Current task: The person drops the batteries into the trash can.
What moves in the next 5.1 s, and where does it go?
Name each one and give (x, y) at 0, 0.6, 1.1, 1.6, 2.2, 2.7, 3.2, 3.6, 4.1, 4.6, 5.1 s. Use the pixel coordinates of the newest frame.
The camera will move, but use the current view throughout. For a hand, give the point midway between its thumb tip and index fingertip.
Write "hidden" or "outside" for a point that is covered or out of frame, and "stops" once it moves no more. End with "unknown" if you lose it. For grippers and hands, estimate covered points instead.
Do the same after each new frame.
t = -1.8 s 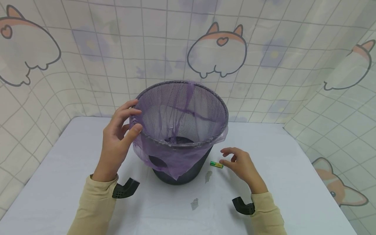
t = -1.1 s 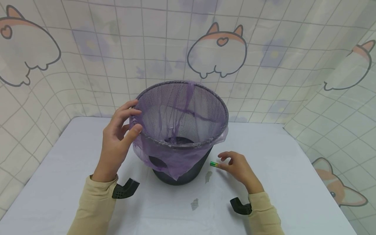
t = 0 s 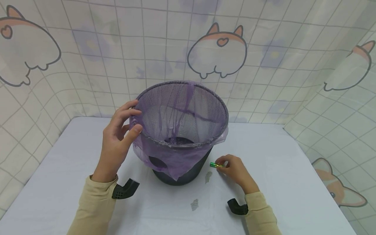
green and yellow battery: (216, 165) (218, 163) (220, 160) (222, 158) (223, 156) (223, 154) (224, 151) (226, 149) (229, 148) (230, 147) (232, 147)
right hand: (215, 164) (218, 163) (220, 161) (221, 158) (222, 156) (223, 154) (225, 150) (228, 149) (229, 148) (232, 147) (233, 147)

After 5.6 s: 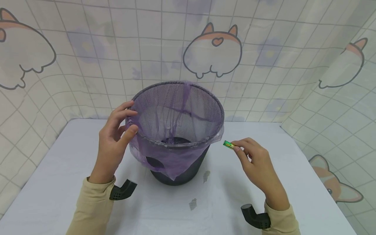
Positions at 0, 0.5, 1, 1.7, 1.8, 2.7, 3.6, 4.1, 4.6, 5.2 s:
green and yellow battery: (230, 145) (231, 144) (232, 144) (235, 139) (235, 138) (231, 129) (223, 122) (217, 122) (213, 126) (211, 128)
right hand: (231, 146) (232, 146) (234, 145) (237, 140) (237, 139) (232, 131) (225, 123) (220, 122) (218, 121) (216, 121)

